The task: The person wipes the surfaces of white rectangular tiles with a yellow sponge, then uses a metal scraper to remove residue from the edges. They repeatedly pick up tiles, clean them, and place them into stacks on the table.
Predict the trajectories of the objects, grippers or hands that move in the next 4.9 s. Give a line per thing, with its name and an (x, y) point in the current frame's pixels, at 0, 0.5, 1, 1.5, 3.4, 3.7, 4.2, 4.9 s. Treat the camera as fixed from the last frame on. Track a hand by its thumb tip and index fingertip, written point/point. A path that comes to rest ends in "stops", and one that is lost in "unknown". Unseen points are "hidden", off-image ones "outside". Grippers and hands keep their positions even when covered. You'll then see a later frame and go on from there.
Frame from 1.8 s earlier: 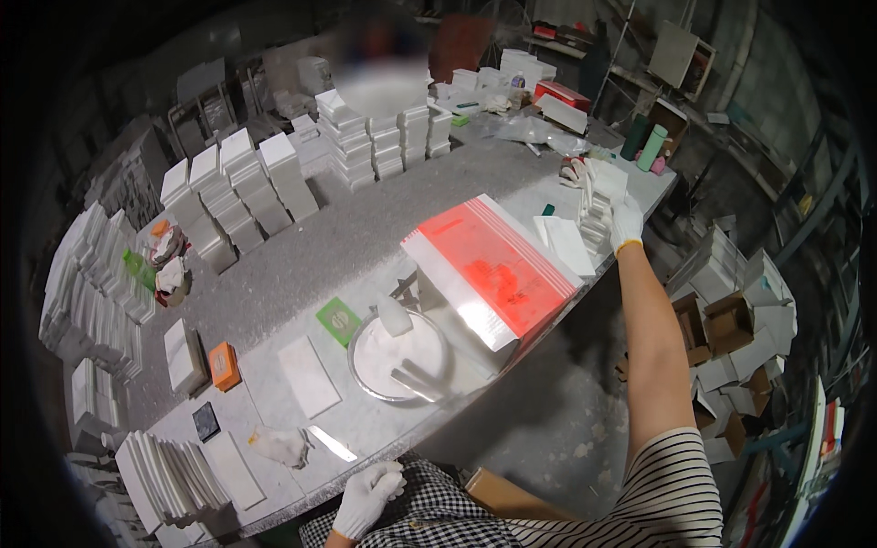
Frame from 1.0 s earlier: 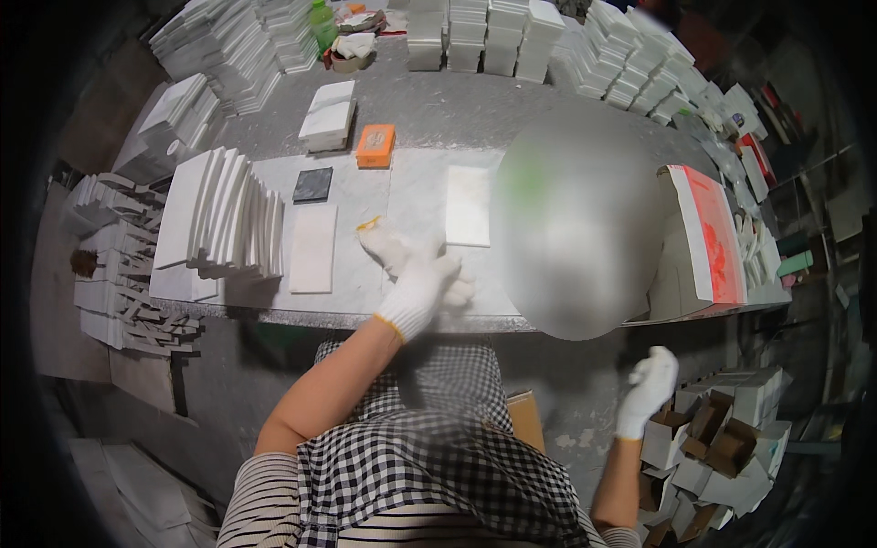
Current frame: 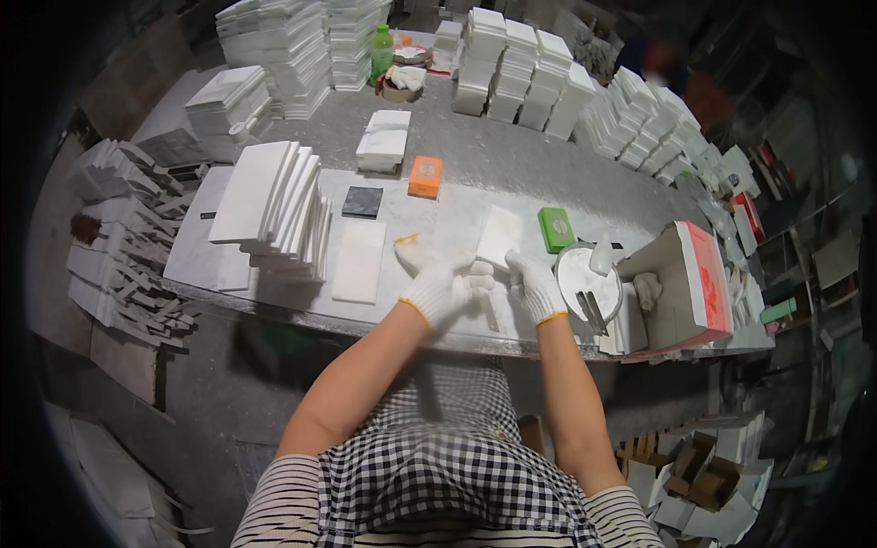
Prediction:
white rectangular marble tile: (499, 237) (485, 220) (461, 234) (457, 239) (410, 306) (441, 290) (441, 288) (432, 309)
white rag with yellow trim: (415, 253) (415, 253) (415, 253) (415, 253) (487, 232) (425, 305) (429, 297) (428, 265)
left hand: (470, 254)/(482, 261) (431, 238)/(445, 255) (411, 248)/(447, 261) (410, 257)/(437, 247) (386, 322)/(399, 322) (425, 328)/(435, 319) stops
right hand: (510, 257)/(507, 267) (496, 266)/(491, 246) (481, 276)/(473, 254) (478, 281)/(470, 259) (473, 254)/(485, 238) (444, 318)/(433, 292) (442, 322)/(423, 286) (432, 284)/(420, 259)

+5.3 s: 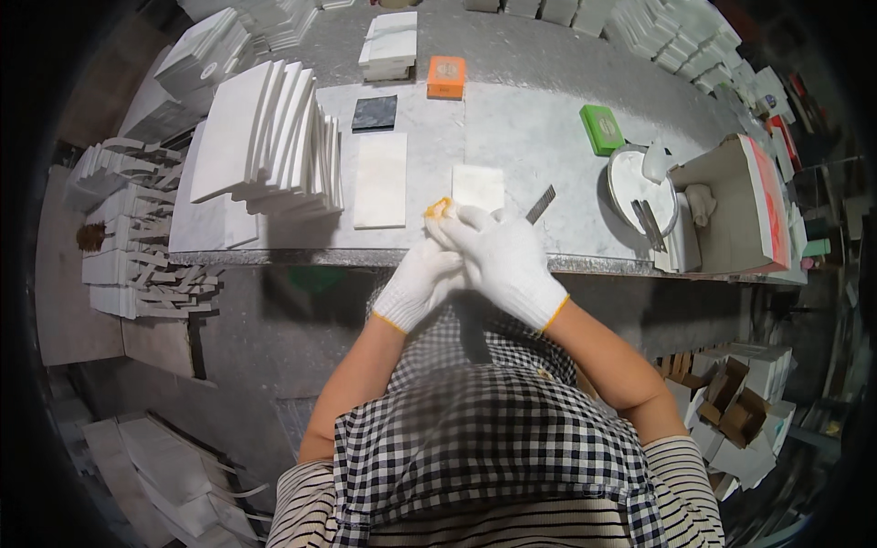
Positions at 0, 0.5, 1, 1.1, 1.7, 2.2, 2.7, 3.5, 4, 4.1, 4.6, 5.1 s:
white rectangular marble tile: (478, 200) (479, 207) (480, 214) (481, 214) (468, 206) (457, 207) (439, 195) (437, 201) (402, 185) (394, 178) (389, 177) (395, 163)
white rag with yellow trim: (444, 222) (452, 234) (488, 227) (520, 205) (545, 176) (508, 170) (503, 170) (509, 172) (509, 163) (510, 160) (501, 165) (531, 121)
left hand: (464, 246)/(477, 228) (419, 215)/(462, 214) (450, 229)/(470, 230) (459, 237)/(472, 233) (447, 244)/(461, 228) (441, 250)/(451, 233) (428, 236)/(435, 211) (417, 234)/(435, 217) (390, 212)/(402, 205) (384, 204)/(394, 199) (380, 202)/(354, 203) (412, 183)/(370, 156)
right hand: (472, 239)/(445, 214) (480, 261)/(455, 228) (512, 258)/(491, 223) (534, 238)/(522, 202) (552, 204)/(554, 167) (516, 199)/(517, 159) (514, 198)/(513, 163) (517, 195)/(517, 163) (531, 181)/(535, 161) (534, 178)/(541, 157) (518, 191)/(526, 171) (541, 134)/(545, 120)

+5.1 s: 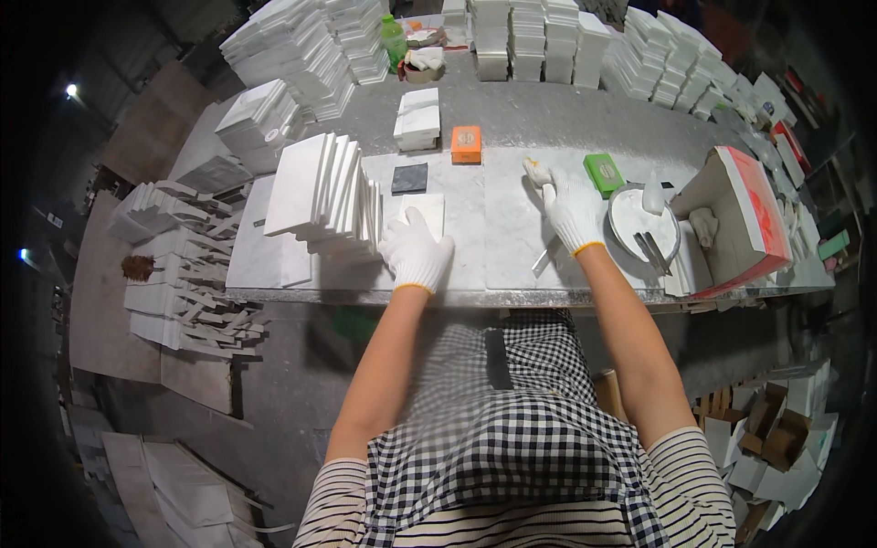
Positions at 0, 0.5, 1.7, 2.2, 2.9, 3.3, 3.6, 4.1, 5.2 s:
white rectangular marble tile: (425, 219) (418, 201) (414, 215) stops
white rag with yellow trim: (539, 177) (454, 225) (582, 241) (488, 270) (453, 244) (422, 253) (440, 237) (433, 268) (506, 224)
metal scraper blade: (543, 260) (543, 260) (538, 259) (472, 218) (381, 207) (382, 214) (396, 210) (412, 212) (595, 232)
left hand: (442, 238)/(405, 216) (434, 225)/(400, 200) (522, 304)/(519, 289) (438, 251)/(439, 237) (364, 255)/(357, 240) (358, 256)/(352, 241) (369, 254)/(362, 238) (388, 253)/(381, 237) (565, 270)/(560, 257)
right hand: (547, 186)/(550, 174) (476, 244)/(468, 229) (583, 253)/(590, 237) (487, 287)/(485, 284) (469, 260)/(463, 256) (430, 255)/(434, 258) (450, 253)/(447, 246) (443, 274)/(445, 269) (672, 267)/(674, 263)

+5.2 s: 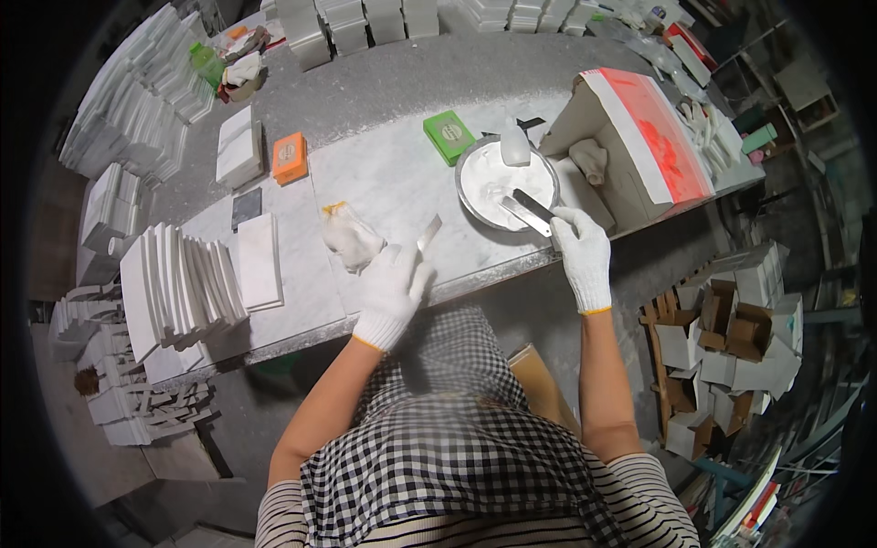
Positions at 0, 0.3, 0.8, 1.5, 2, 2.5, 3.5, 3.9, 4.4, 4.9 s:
metal scraper blade: (533, 205) (541, 198) (545, 204) (537, 192) (499, 208) (495, 216) stops
metal scraper blade: (526, 216) (526, 216) (526, 216) (526, 216) (526, 216) (521, 212) (535, 192) (532, 192) (533, 189) (457, 245)
right hand: (557, 221)/(560, 214) (567, 217)/(563, 213) (562, 210)/(559, 209) (563, 210)/(558, 207) (522, 222)/(524, 213) (540, 222)/(549, 210) (563, 213)/(565, 202) (560, 213)/(554, 209) (563, 210)/(555, 206) (493, 254)/(485, 253)

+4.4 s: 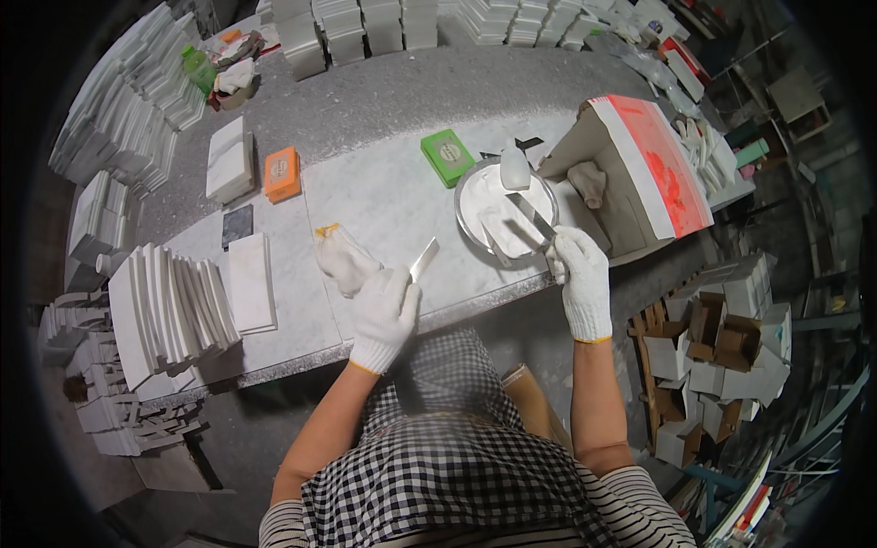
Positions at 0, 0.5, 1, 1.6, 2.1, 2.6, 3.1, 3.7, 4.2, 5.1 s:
metal scraper blade: (423, 258) (421, 260) (418, 267) (422, 263) (423, 273) (416, 279) (425, 294) (521, 229) (514, 218) (525, 242)
metal scraper blade: (532, 215) (456, 276) (444, 314) (542, 214) (546, 221) stops
left hand: (413, 284)/(407, 278) (414, 297)/(409, 295) (424, 291)/(422, 320) (418, 297)/(395, 293) (437, 322)/(421, 303) (409, 306)/(398, 296) (393, 297)/(385, 283) (394, 297)/(388, 283) (397, 295)/(389, 296) (395, 297)/(390, 288)
right hand: (561, 237)/(553, 231) (492, 284)/(484, 282) (469, 317)/(458, 316) (567, 220)/(571, 217) (490, 293)/(492, 286) (437, 304)/(441, 291) (448, 314)/(452, 300) (537, 231)/(533, 235) (539, 230)/(539, 225) (544, 248)/(544, 248)

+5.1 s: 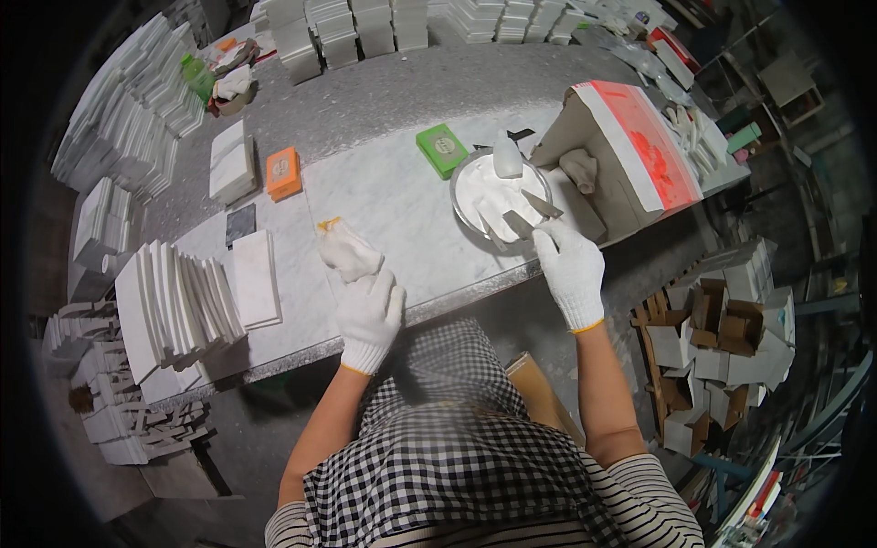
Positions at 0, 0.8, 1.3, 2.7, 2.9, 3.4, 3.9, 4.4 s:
metal scraper blade: (489, 227) (489, 227) (489, 227) (555, 220) (575, 269) hidden hidden hidden
metal scraper blade: (541, 204) (540, 175) (543, 190) stops
right hand: (539, 231)/(540, 232) (563, 185)/(565, 180) (510, 219)/(519, 206) (579, 235)/(573, 225) (587, 273)/(584, 262) (536, 241)/(537, 236) (521, 226)/(524, 222) (516, 225)/(524, 223)

